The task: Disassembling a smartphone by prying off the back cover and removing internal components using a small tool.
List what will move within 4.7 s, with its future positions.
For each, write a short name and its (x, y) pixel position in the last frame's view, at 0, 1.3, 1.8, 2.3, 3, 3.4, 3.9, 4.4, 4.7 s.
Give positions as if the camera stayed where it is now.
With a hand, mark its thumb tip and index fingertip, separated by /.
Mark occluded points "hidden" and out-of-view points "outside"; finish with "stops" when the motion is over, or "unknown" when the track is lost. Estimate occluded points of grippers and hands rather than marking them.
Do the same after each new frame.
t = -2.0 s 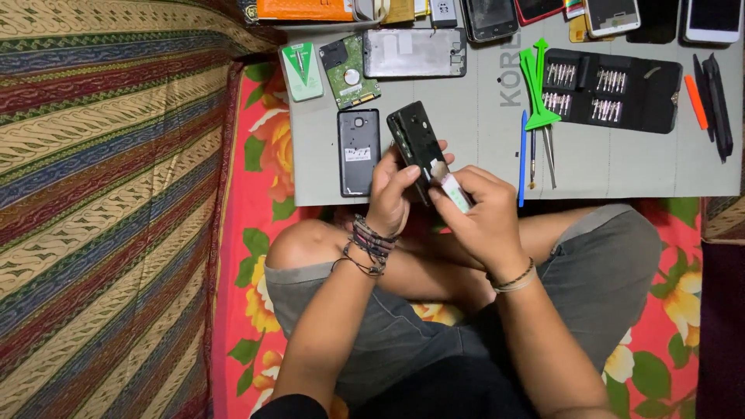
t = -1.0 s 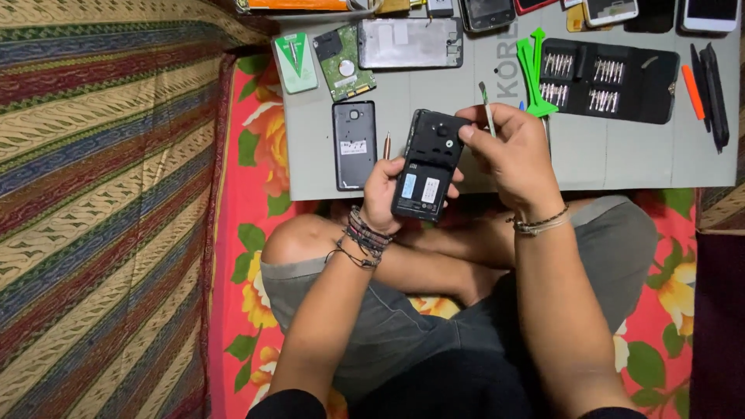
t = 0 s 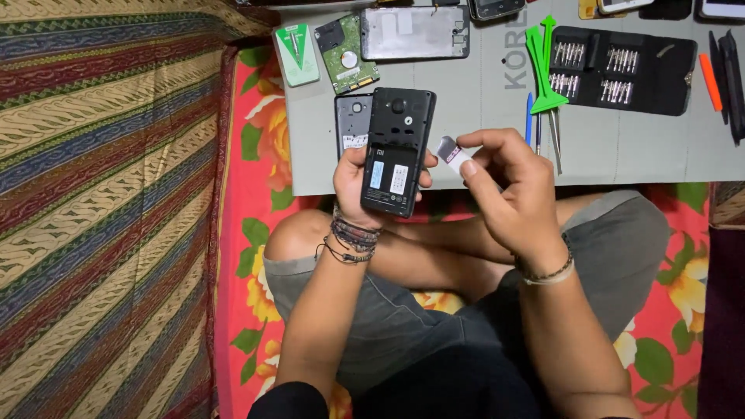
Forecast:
black smartphone body with green circuit board: (397, 151) (407, 154) (401, 139) (401, 148) (406, 155) (414, 158) (418, 161) (411, 152) (410, 153)
black plastic inner phone frame: (398, 148) (408, 150) (401, 135) (402, 143) (407, 150) (415, 154) (419, 156) (412, 149) (411, 150)
small flat metal pry tool with label: (458, 159) (453, 182) (437, 220) (464, 186) (461, 174) (463, 197) (463, 201) (451, 222) (455, 209)
left hand: (359, 146)/(415, 141) (375, 145)/(396, 145) (367, 134)/(414, 129) (364, 140)/(413, 141) (366, 141)/(416, 153) (379, 138)/(424, 140) (386, 140)/(437, 139) (376, 136)/(430, 140) (378, 136)/(430, 141)
right hand: (467, 161)/(462, 140) (460, 184)/(452, 178) (436, 223)/(432, 217) (457, 197)/(457, 171) (454, 180)/(455, 162) (456, 201)/(461, 187) (457, 206)/(462, 196) (445, 227)/(446, 216) (451, 214)/(450, 200)

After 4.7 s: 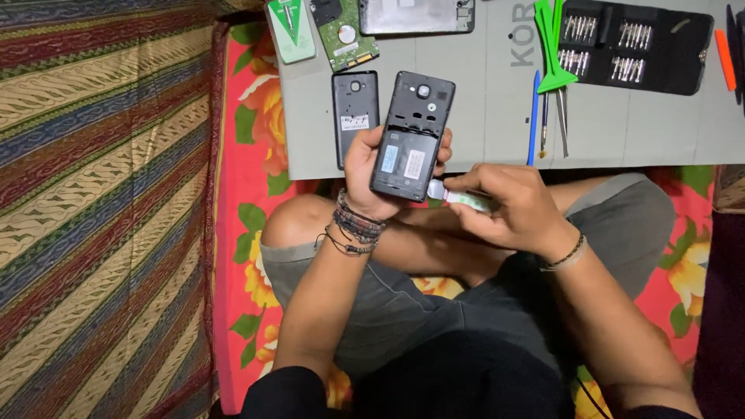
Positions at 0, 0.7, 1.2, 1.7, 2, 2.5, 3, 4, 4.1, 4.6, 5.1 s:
black smartphone body with green circuit board: (412, 137) (402, 134) (398, 136) (402, 137) (407, 139) (410, 140) (405, 129) (410, 121) (410, 123) (408, 126) (400, 118)
black plastic inner phone frame: (413, 134) (403, 131) (398, 133) (402, 134) (408, 135) (411, 137) (425, 141) (493, 109) (504, 104) (477, 93) (490, 47)
small flat metal pry tool with label: (459, 197) (440, 180) (445, 165) (450, 166) (454, 167) (448, 184) (445, 195) (521, 144) (525, 144) (497, 114) (497, 110)
left hand: (378, 119)/(432, 124) (366, 114)/(429, 115) (360, 121)/(416, 113) (363, 122)/(410, 111) (370, 126)/(413, 117) (374, 122)/(424, 121) (370, 123)/(392, 120) (405, 124)/(419, 97) (402, 123)/(420, 96) (372, 109)/(421, 99) (370, 108)/(392, 85)
right hand: (455, 202)/(453, 187) (442, 186)/(440, 171) (460, 169)/(446, 141) (466, 166)/(448, 147) (467, 168)/(451, 152) (455, 184)/(442, 171) (455, 196)/(446, 182) (508, 143)/(500, 151) (517, 136)/(509, 146) (482, 114)/(482, 120) (485, 106)/(497, 82)

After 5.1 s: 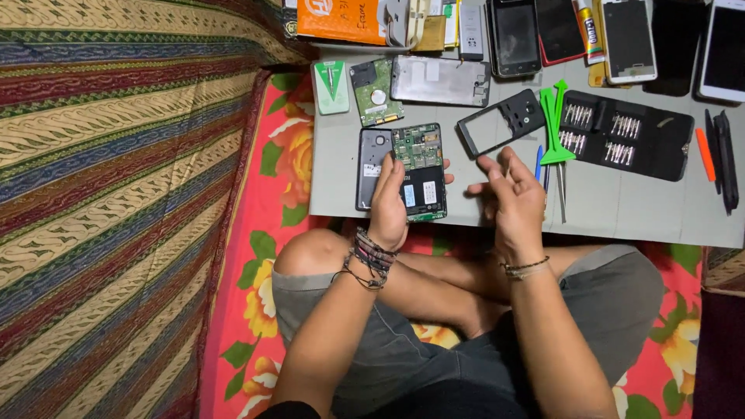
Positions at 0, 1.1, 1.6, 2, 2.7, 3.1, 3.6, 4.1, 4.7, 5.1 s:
black smartphone body with green circuit board: (420, 172) (429, 181) (428, 181) (428, 182) (428, 185) (431, 189) (430, 190) (430, 190) (428, 192) (425, 182)
small flat metal pry tool with label: (505, 175) (491, 184) stops
left hand: (395, 161)/(416, 143) (396, 166)/(424, 146) (395, 163)/(430, 144) (394, 161)/(435, 150) (395, 164)/(438, 159) (398, 166)/(443, 164) (395, 170)/(442, 164) (395, 167)/(442, 165) (394, 166)/(444, 168) (407, 171)/(421, 147)
right hand: (495, 170)/(506, 150) (477, 186)/(474, 175) stops

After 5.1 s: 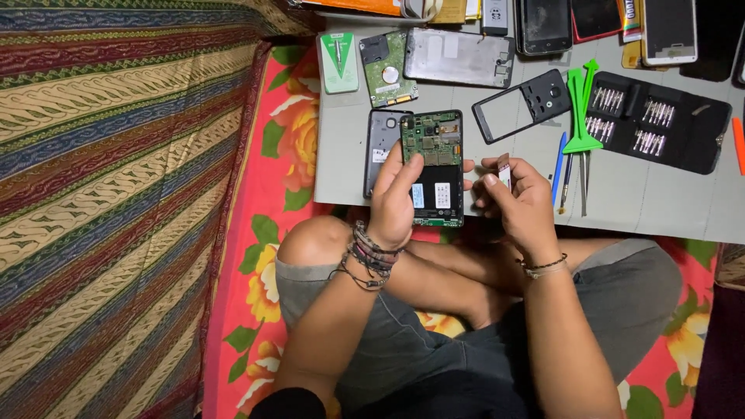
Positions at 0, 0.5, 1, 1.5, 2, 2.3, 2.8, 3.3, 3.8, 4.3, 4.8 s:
black smartphone body with green circuit board: (434, 169) (437, 170) (438, 171) (438, 168) (385, 180) (376, 184) (383, 189) (389, 193) (443, 179) (461, 179) (466, 185)
small flat metal pry tool with label: (505, 176) (504, 175) (506, 175) (505, 175) (497, 183) (497, 184) (494, 185) (495, 185) (510, 188) stops
left hand: (416, 157)/(432, 130) (422, 159)/(435, 133) (424, 159)/(437, 134) (430, 163)/(436, 144) (383, 165)/(397, 183) (389, 162)/(392, 191) (391, 171)/(403, 206) (392, 181)/(412, 219) (425, 154)/(444, 168) (447, 164)/(464, 167) (434, 171)/(453, 161)
right hand: (489, 176)/(486, 167) (489, 176)/(485, 168) (489, 175)/(487, 167) (488, 177)/(486, 169) (475, 181)/(483, 182) (476, 181)/(483, 183) (474, 181)/(482, 185) (474, 181)/(483, 187) (487, 180)/(485, 170) (481, 183)/(495, 162) (489, 186)/(507, 158)

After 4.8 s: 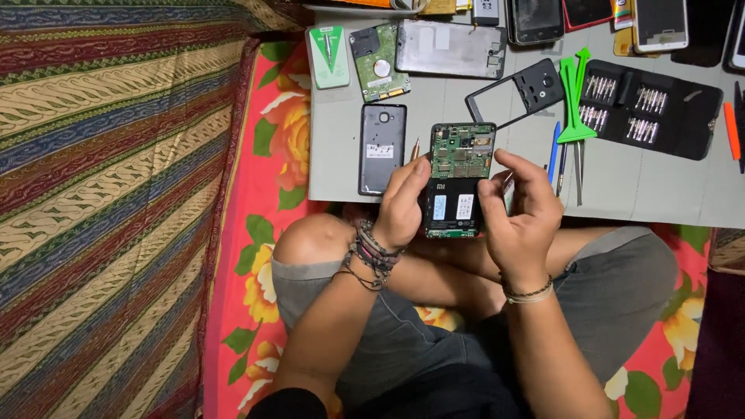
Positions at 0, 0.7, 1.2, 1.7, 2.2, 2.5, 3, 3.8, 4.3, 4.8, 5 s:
black smartphone body with green circuit board: (459, 180) (459, 197) (456, 197) (454, 197) (457, 199) (462, 201) (468, 198) (499, 194) (496, 206) (523, 197) (525, 196)
small flat metal pry tool with label: (508, 184) (510, 202) (505, 207) (510, 204) (499, 205) (504, 212) (529, 204) hidden hidden hidden hidden
left hand: (426, 167)/(445, 156) (434, 183)/(454, 143) (427, 175)/(458, 153) (423, 170)/(456, 157) (434, 184)/(470, 168) (441, 186)/(478, 166) (464, 220)/(471, 154) (499, 238)/(479, 156) (506, 253)/(489, 154) (513, 271)/(517, 177) (517, 256)/(513, 191)
right hand: (482, 181)/(500, 152) (476, 189)/(490, 163) (470, 196)/(488, 177) (468, 197)/(493, 176) (470, 195)/(487, 179) (474, 202)/(494, 185) (483, 199)/(498, 168) (465, 244)/(496, 168) (487, 260)/(499, 182) (567, 204)/(516, 190) (583, 195)/(504, 188)

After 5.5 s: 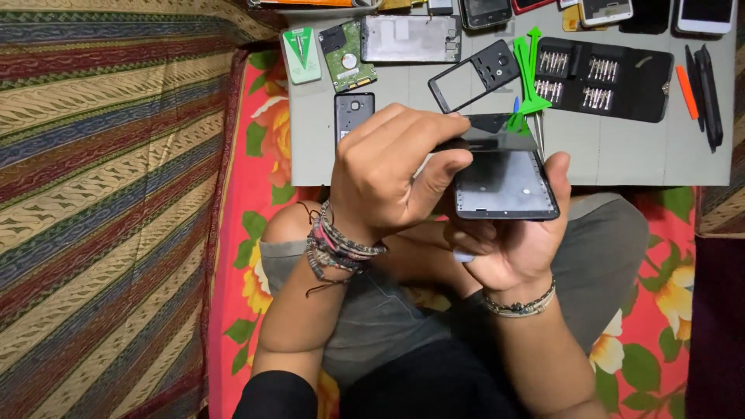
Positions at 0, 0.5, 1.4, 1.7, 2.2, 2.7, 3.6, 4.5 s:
black smartphone body with green circuit board: (503, 171) (505, 189) (485, 182) (402, 175) (401, 191) (423, 212) (441, 207) (436, 210)
small flat metal pry tool with label: (464, 255) hidden hidden (458, 199) (474, 209) (477, 203) (479, 204) (472, 203)
left hand: (473, 150)/(463, 129) (483, 186)/(469, 149) (396, 231)/(434, 172) (368, 195)/(400, 181) (358, 190)/(401, 165) (403, 226)/(425, 188) (426, 234)/(450, 183) (422, 229)/(447, 191)
right hand: (566, 159)/(487, 165) (572, 186)/(495, 168) (463, 233)/(512, 137) (395, 216)/(439, 148) (442, 203)/(441, 181) (451, 191)/(454, 200) (465, 194)/(462, 206) (468, 204)/(458, 207)

